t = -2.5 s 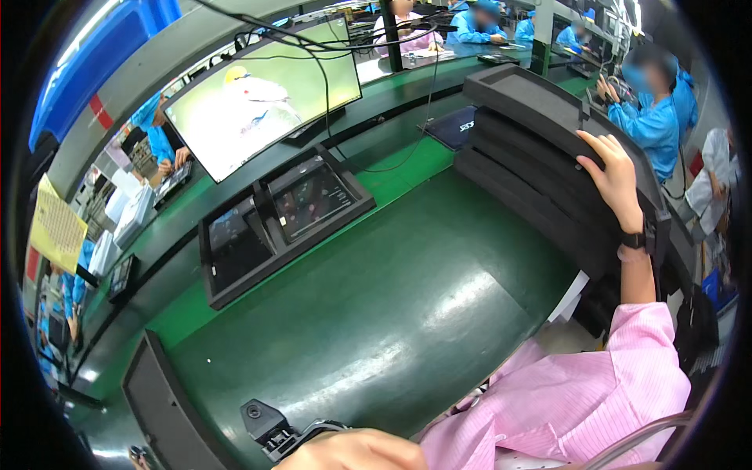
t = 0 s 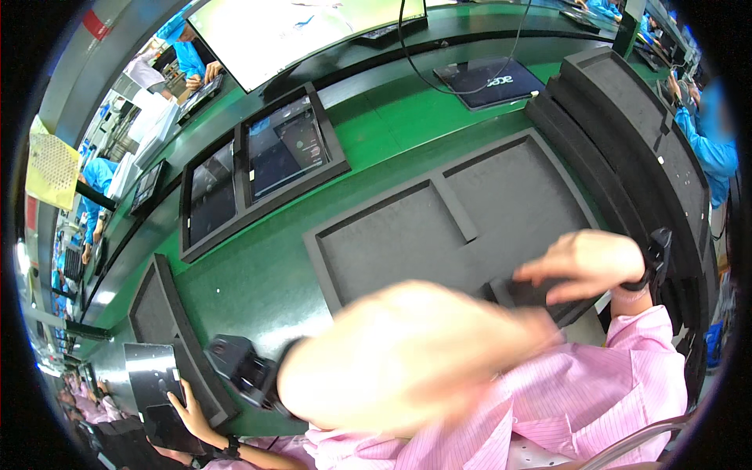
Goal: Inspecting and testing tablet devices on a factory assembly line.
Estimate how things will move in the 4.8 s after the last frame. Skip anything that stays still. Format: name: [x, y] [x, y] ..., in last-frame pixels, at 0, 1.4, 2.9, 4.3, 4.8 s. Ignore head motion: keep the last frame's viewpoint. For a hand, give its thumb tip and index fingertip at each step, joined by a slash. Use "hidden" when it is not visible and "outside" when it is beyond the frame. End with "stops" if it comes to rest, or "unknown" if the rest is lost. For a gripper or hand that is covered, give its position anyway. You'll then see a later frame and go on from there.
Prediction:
black foam two-slot tray: [470, 253] [505, 229] stops
Acer tablet with protective film: [489, 82] [481, 87] [377, 168] [441, 122] [574, 131]
left hand: [484, 391]/[535, 347] [389, 175]/[379, 168] [332, 201]/[290, 144] [364, 210]/[359, 198] [430, 137]/[432, 144]
right hand: [552, 302]/[522, 273] [510, 81]/[520, 78] [401, 117]/[395, 104] [458, 79]/[458, 78] [487, 75]/[493, 99]

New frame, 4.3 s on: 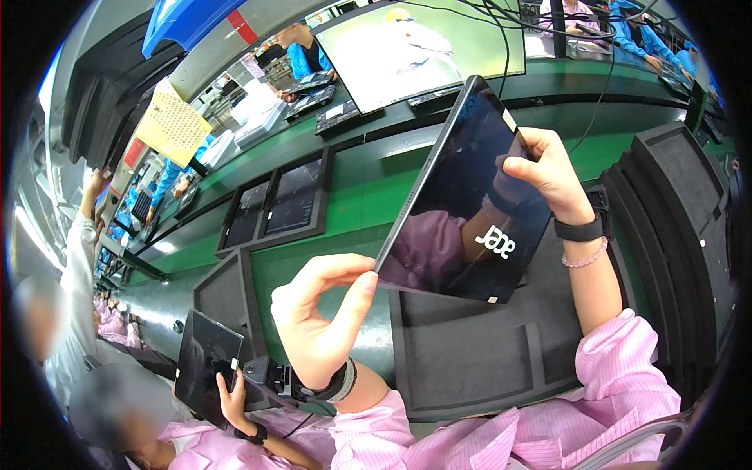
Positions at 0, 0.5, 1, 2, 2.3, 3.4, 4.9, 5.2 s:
Acer tablet with protective film: [468, 206] [600, 236] [636, 218] [477, 193] [430, 194] [492, 236] [367, 209] [370, 215]
left hand: [366, 277]/[362, 266] [443, 224]/[444, 231] [449, 234]/[448, 250] [334, 244]/[343, 248] [267, 257]/[289, 203] [461, 251]/[448, 217] [224, 253]/[239, 237] [218, 248]/[234, 232]
right hand: [496, 163]/[500, 159] [526, 161]/[527, 188] [592, 181]/[568, 193] [506, 174]/[498, 158] [479, 187]/[475, 159] [566, 163]/[581, 154] [488, 199]/[474, 193] [500, 202]/[480, 189]

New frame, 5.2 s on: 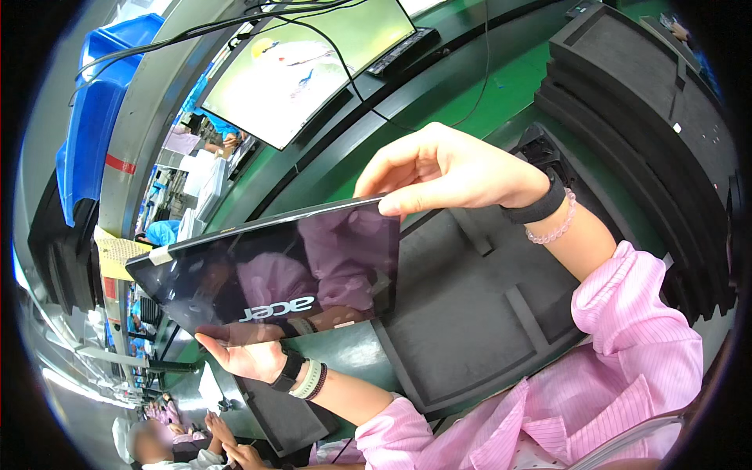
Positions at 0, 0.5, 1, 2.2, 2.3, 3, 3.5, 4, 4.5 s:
Acer tablet with protective film: [282, 270] [276, 277] [287, 267] [330, 343] [337, 366] [342, 389] [346, 386] [347, 412] [345, 412]
left hand: [194, 339]/[197, 324] [197, 336]/[195, 326] [197, 328]/[203, 317] [228, 325]/[228, 312] [235, 314]/[240, 304] [234, 339]/[236, 322] [228, 336]/[234, 331] [211, 350]/[226, 353] [216, 350]/[228, 348]
right hand: [385, 213]/[364, 205] [383, 231]/[365, 205] [392, 186]/[370, 170] [379, 166]/[377, 178] [377, 165]/[375, 176] [377, 197]/[371, 200] [391, 220]/[390, 215] [386, 289]/[384, 279] [387, 281]/[381, 272]

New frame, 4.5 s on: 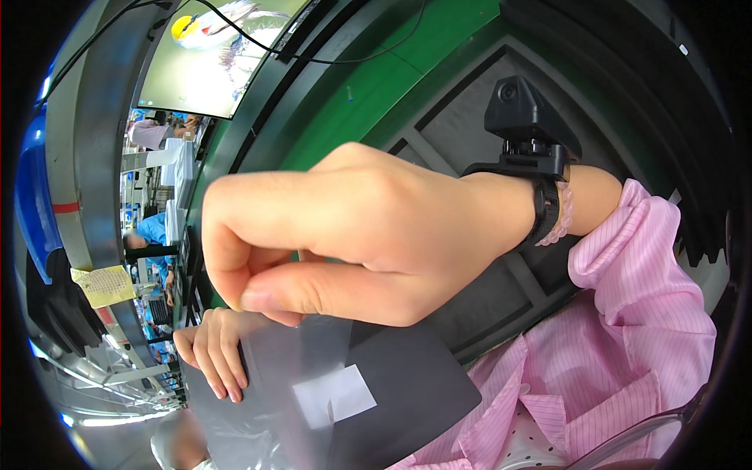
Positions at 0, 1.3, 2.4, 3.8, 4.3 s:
Acer tablet with protective film: [327, 397] [236, 209] [226, 226] [405, 272] [433, 272]
left hand: [189, 363]/[199, 357] [215, 276]/[206, 254] [210, 294]/[200, 281] [340, 209]/[331, 204] [351, 211]/[353, 211]
right hand: [268, 300]/[264, 286] [292, 80]/[286, 77] [323, 198]/[324, 204] [393, 172]/[380, 148] [430, 173]/[422, 143]

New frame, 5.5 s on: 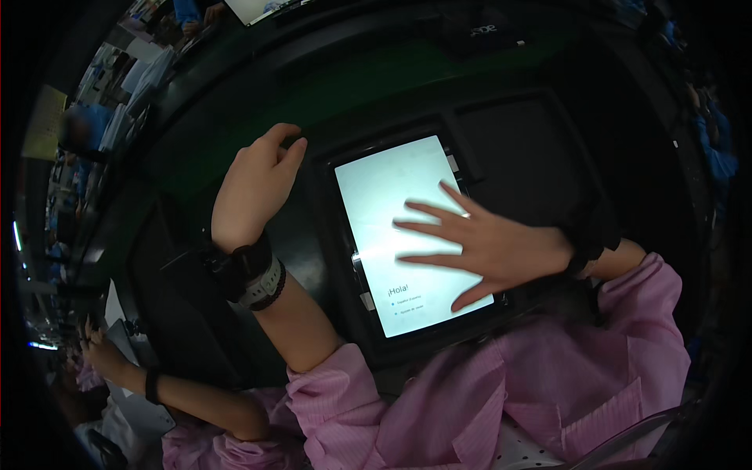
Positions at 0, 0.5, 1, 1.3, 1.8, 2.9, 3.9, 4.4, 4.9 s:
Acer tablet with protective film: [472, 31] [472, 31] [472, 31] [472, 31] [472, 31] [472, 31] [472, 31] [344, 46] [385, 3]
left hand: [298, 143]/[292, 135] [293, 139]/[284, 132] [260, 144]/[259, 135] [255, 146]/[253, 135] [266, 142]/[263, 134] [276, 135]/[267, 129] [288, 124]/[296, 122] [291, 92]/[279, 105] [321, 43]/[319, 42]
right hand: [458, 300]/[405, 246] [432, 352]/[390, 323] [562, 207]/[579, 147] [488, 292]/[458, 271] [371, 185]/[362, 165] [439, 357]/[385, 333] [510, 135]/[511, 98] [494, 141]/[496, 107] [502, 125]/[502, 102]

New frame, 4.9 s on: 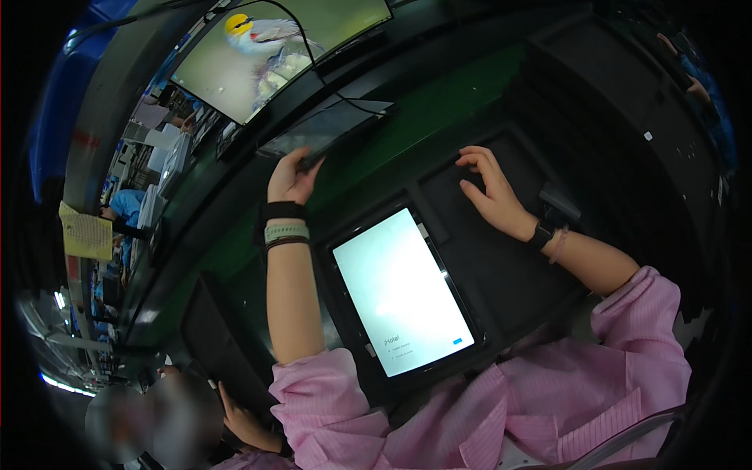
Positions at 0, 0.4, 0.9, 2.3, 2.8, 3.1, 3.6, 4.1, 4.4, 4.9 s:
Acer tablet with protective film: [327, 127] [394, 166] [532, 245] [509, 243] [509, 243] [509, 243] [509, 243] [509, 243] [509, 243] [514, 239]
left hand: [304, 146]/[303, 144] [370, 210]/[371, 198] [527, 422]/[534, 411] [350, 309]/[334, 275] [269, 267]/[272, 253] [257, 271]/[262, 261] [269, 271]/[260, 263] stops
right hand: [463, 185]/[461, 163] [488, 119]/[455, 134] [552, 189]/[542, 180] [572, 231]/[559, 207] [533, 214]/[517, 159] [560, 292]/[541, 199] [491, 211]/[452, 196] [556, 196]/[555, 192] [553, 197]/[549, 186] [552, 186]/[542, 192]

